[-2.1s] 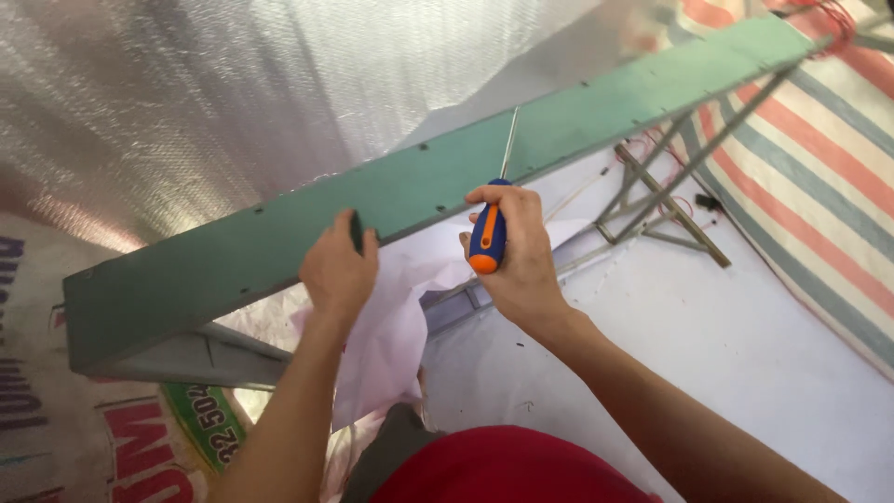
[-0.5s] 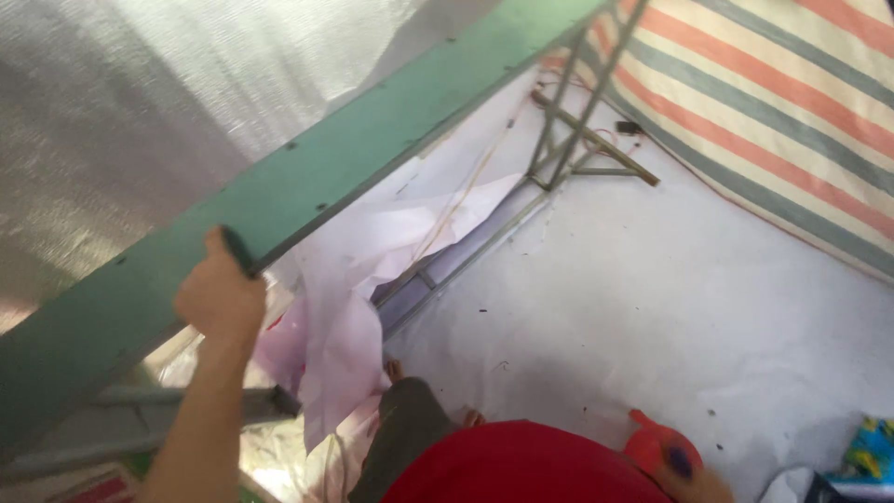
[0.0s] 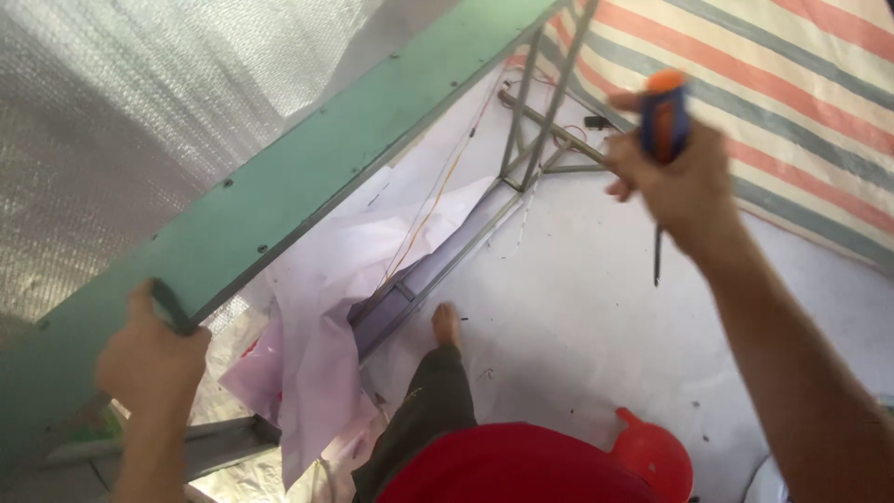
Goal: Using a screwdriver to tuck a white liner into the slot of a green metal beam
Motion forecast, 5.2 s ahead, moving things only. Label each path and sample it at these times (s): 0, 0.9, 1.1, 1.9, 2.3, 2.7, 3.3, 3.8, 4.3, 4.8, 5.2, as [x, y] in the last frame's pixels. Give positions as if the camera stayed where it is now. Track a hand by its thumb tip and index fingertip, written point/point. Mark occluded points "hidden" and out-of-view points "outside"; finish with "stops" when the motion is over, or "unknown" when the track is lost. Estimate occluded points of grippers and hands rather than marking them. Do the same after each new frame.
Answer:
blue and orange screwdriver: [664, 140] [413, 95] [394, 101] [401, 91] [404, 91] [404, 84] stops
metal frame with green beam: [286, 189] [360, 199] [367, 188] stops
left hand: [192, 336]/[133, 284] [376, 121]/[359, 124] [373, 123]/[370, 124] [376, 108]/[379, 129] stops
right hand: [618, 138]/[622, 100] [408, 112]/[398, 94] [394, 118]/[388, 101] [401, 105]/[403, 94] [401, 105]/[402, 93] [403, 101]/[403, 87] [404, 106]/[405, 89] [401, 100]/[404, 89] stops

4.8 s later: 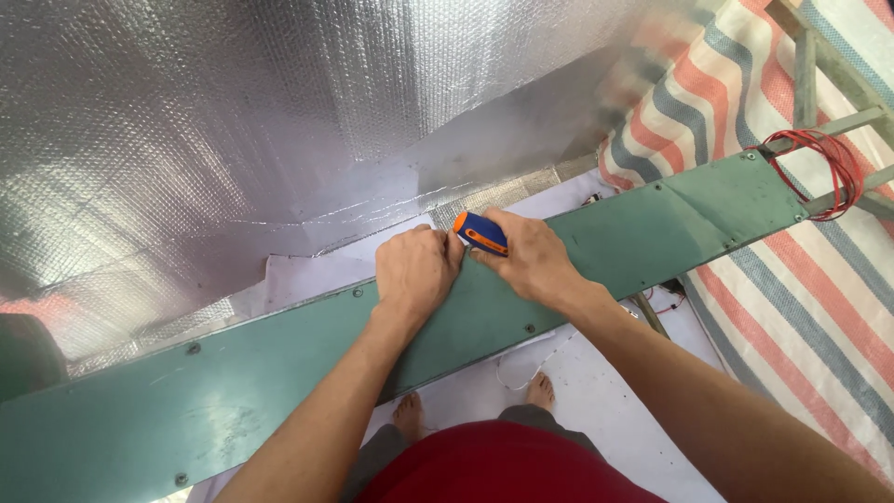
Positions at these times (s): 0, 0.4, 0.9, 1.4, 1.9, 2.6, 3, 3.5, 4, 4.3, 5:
blue and orange screwdriver: [493, 238] [493, 237] [493, 237] [497, 239] [494, 239] [547, 290] [551, 333] [643, 436] outside outside outside
metal frame with green beam: [397, 328] [395, 326] [396, 327] [398, 328] [396, 328] [395, 326] [403, 318] [400, 313] [479, 318] [472, 300] [491, 296]
left hand: [453, 235]/[439, 255] [452, 236]/[438, 256] [458, 239]/[439, 258] [461, 237]/[442, 259] [461, 236]/[443, 257] [464, 234]/[443, 253] [468, 227]/[451, 246] [463, 225]/[439, 243] [484, 359]/[468, 336] [478, 369]/[459, 313] [507, 370]/[488, 309]
right hand: [474, 255]/[486, 238] [474, 254]/[490, 240] [476, 253]/[489, 236] [476, 254]/[491, 238] [481, 257]/[496, 241] [530, 297]/[534, 271] [547, 346]/[540, 298] [636, 450]/[624, 396] outside outside outside

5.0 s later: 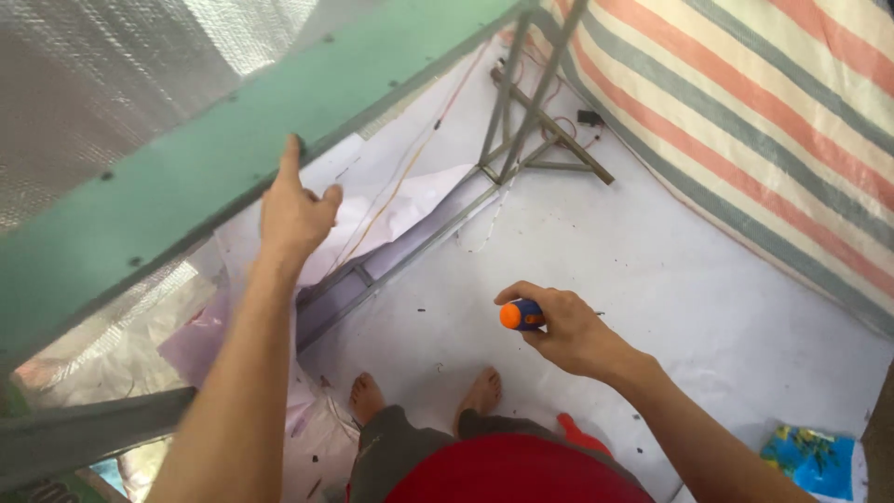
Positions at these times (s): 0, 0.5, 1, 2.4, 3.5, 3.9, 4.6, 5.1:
blue and orange screwdriver: [528, 314] [471, 305] [407, 272] [327, 38] [345, 36] [344, 29] [388, 10] [370, 2]
metal frame with green beam: [272, 126] [315, 129] [323, 112] [334, 163] [341, 155] [342, 147] [424, 104] [424, 76]
white liner sheet with pink print: [314, 258] [314, 258] [314, 258] [314, 258] [314, 258] [314, 258] [314, 258] [257, 257]
left hand: [327, 197]/[283, 145] [180, 314]/[221, 314] [110, 290]/[145, 289] [79, 326]/[155, 300] [110, 330]/[189, 309] [100, 334]/[192, 297] outside [171, 461]/[202, 460]
right hand: [533, 333]/[503, 308] [472, 323]/[443, 299] [407, 292]/[379, 263] [335, 75]/[359, 52] [346, 72]/[376, 58] [344, 68]/[379, 51] [374, 47]/[379, 45] [355, 40]/[359, 31]

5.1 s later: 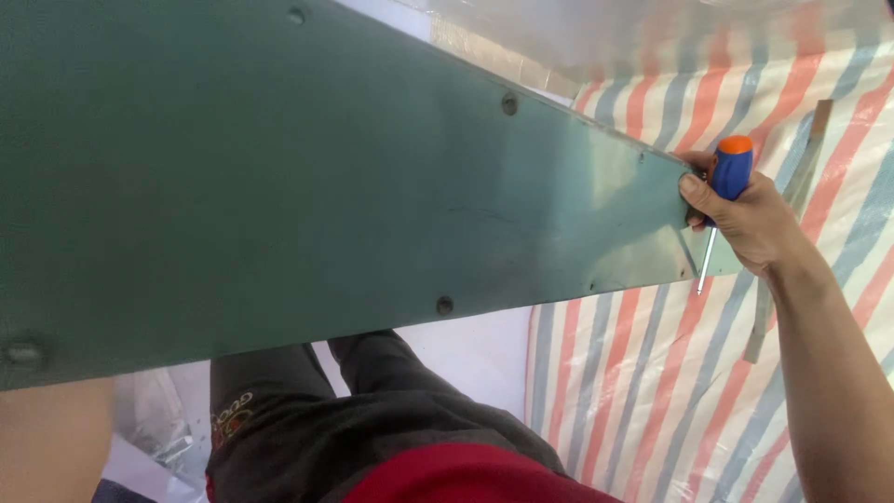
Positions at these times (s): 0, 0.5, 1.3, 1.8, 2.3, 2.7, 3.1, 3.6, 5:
blue and orange screwdriver: [726, 186] [704, 188] outside outside outside [674, 150] [679, 193] [685, 213] [557, 382]
metal frame with green beam: [629, 221] [586, 229] [530, 254] [530, 254] [530, 254] [492, 227] [476, 172] [456, 189] [318, 362]
white liner sheet with pink print: [248, 125] [286, 9] outside outside hidden hidden hidden hidden hidden
left hand: outside/[7, 188] [167, 126]/[189, 129] [283, 63]/[300, 43] outside/[258, 20] [116, 245]/[128, 230] [235, 278]/[200, 359] [169, 147]/[217, 217] [239, 188]/[262, 257] [151, 463]/[257, 429]
right hand: [679, 186]/[676, 167] [666, 183]/[661, 171] [287, 52]/outside outside outside [654, 189]/[625, 155] [643, 227]/[677, 231] [652, 241]/[682, 244] [532, 401]/[542, 362]

